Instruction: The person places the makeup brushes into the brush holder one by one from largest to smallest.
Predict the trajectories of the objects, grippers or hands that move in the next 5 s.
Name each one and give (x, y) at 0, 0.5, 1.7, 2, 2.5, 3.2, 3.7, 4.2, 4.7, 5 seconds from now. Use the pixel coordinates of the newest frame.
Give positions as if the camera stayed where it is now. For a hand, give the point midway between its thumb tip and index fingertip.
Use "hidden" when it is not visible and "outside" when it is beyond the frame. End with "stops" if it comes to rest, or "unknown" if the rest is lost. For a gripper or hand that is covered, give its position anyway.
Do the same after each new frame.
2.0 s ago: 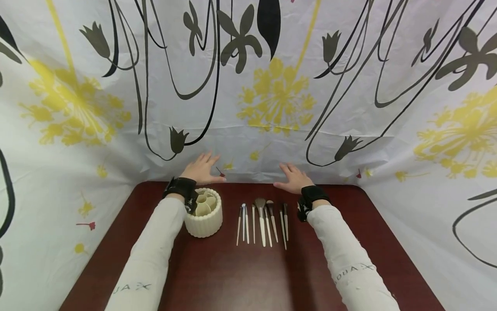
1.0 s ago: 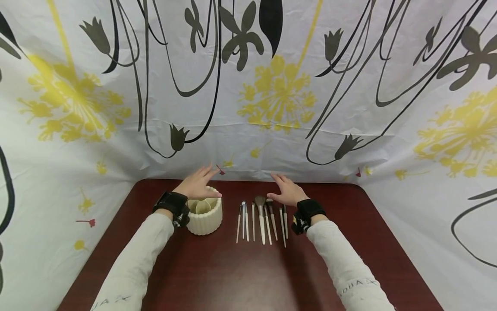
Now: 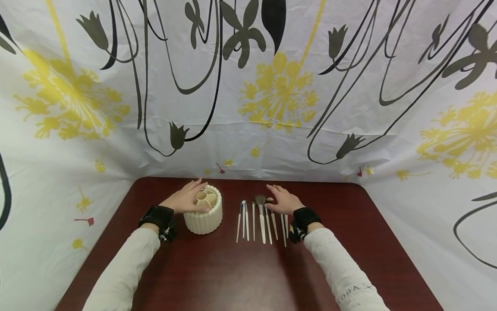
large fluffy powder brush: (262, 217) (262, 217) (262, 217) (261, 217) (261, 216) (259, 207) (240, 186) (225, 177) (219, 177) (219, 180)
right hand: (269, 196) (270, 201) (263, 218) (262, 222) (262, 225) (262, 213) (244, 196) (227, 183) (221, 182) (220, 188)

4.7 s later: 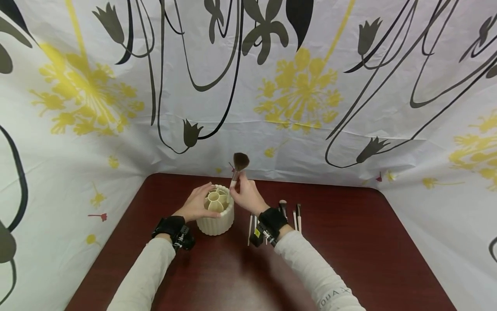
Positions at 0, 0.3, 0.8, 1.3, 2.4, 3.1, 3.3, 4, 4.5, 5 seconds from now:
cream ribbed brush holder: (215, 211) (215, 211) (215, 211) (215, 211) (216, 211) (214, 213) (213, 215) (218, 217) (222, 217) (227, 214)
large fluffy powder brush: (235, 180) (233, 183) (231, 192) (230, 195) (241, 197) stops
medium angled blush brush: (284, 213) (284, 213) (284, 213) (284, 213) (284, 213) (294, 221) (295, 222) (292, 221) (289, 215) (290, 211)
right hand: (235, 184) (234, 190) (230, 197) (229, 200) (278, 215) (286, 221) (287, 222) (289, 224) (289, 218) (289, 214)

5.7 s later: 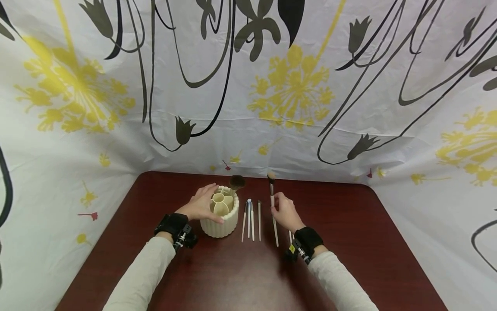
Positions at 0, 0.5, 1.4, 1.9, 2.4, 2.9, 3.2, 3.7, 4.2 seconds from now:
medium angled blush brush: (272, 196) (262, 192) (246, 192) (244, 189) (242, 195) (242, 200) (239, 201) (237, 201) (236, 197)
right hand: (275, 203) (265, 198) (248, 198) (244, 196) (241, 200) (240, 204) (237, 206) (236, 205) (241, 212)

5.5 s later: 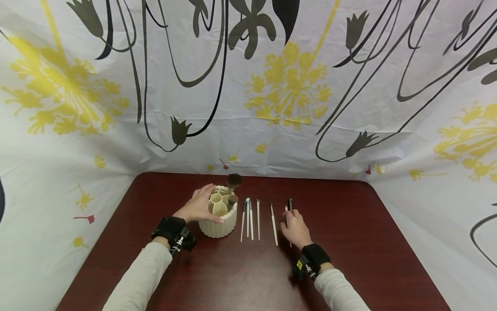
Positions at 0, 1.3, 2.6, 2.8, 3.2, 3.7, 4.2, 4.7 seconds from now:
flat dark-tipped makeup brush: (291, 206) (291, 216) (289, 216) (287, 212) (283, 207) (273, 201) (263, 198) (250, 193)
right hand: (285, 221) (294, 221) (295, 225) (293, 221) (289, 215) (278, 210) (268, 208) (254, 203)

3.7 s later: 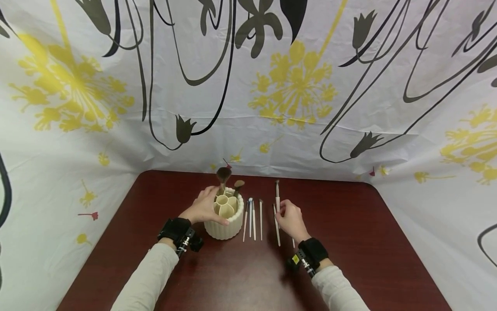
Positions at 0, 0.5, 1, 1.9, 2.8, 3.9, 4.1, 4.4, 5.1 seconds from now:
flat dark-tipped makeup brush: (278, 200) (268, 197) (255, 193) (244, 190) (237, 197) (233, 196) stops
right hand: (282, 211) (271, 207) (258, 203) (246, 197) (243, 203) (261, 212) (267, 216) (270, 221) (264, 224)

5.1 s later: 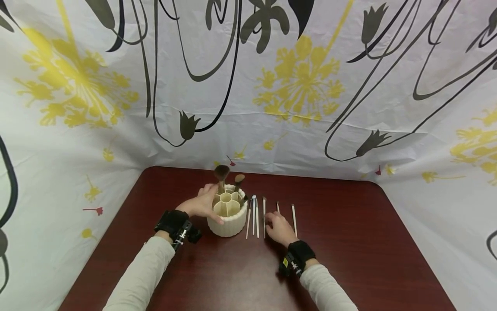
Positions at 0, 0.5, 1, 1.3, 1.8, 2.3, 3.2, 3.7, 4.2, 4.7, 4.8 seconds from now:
slim white eyeshadow brush: (264, 218) (262, 217) (264, 216) (263, 216) (264, 214) (263, 214) (258, 202) (252, 197) (245, 186) (239, 194) (238, 196)
right hand: (268, 222) (265, 224) (266, 225) (266, 225) (268, 223) (272, 223) (264, 213) (259, 207) (253, 195) (248, 199) (247, 200)

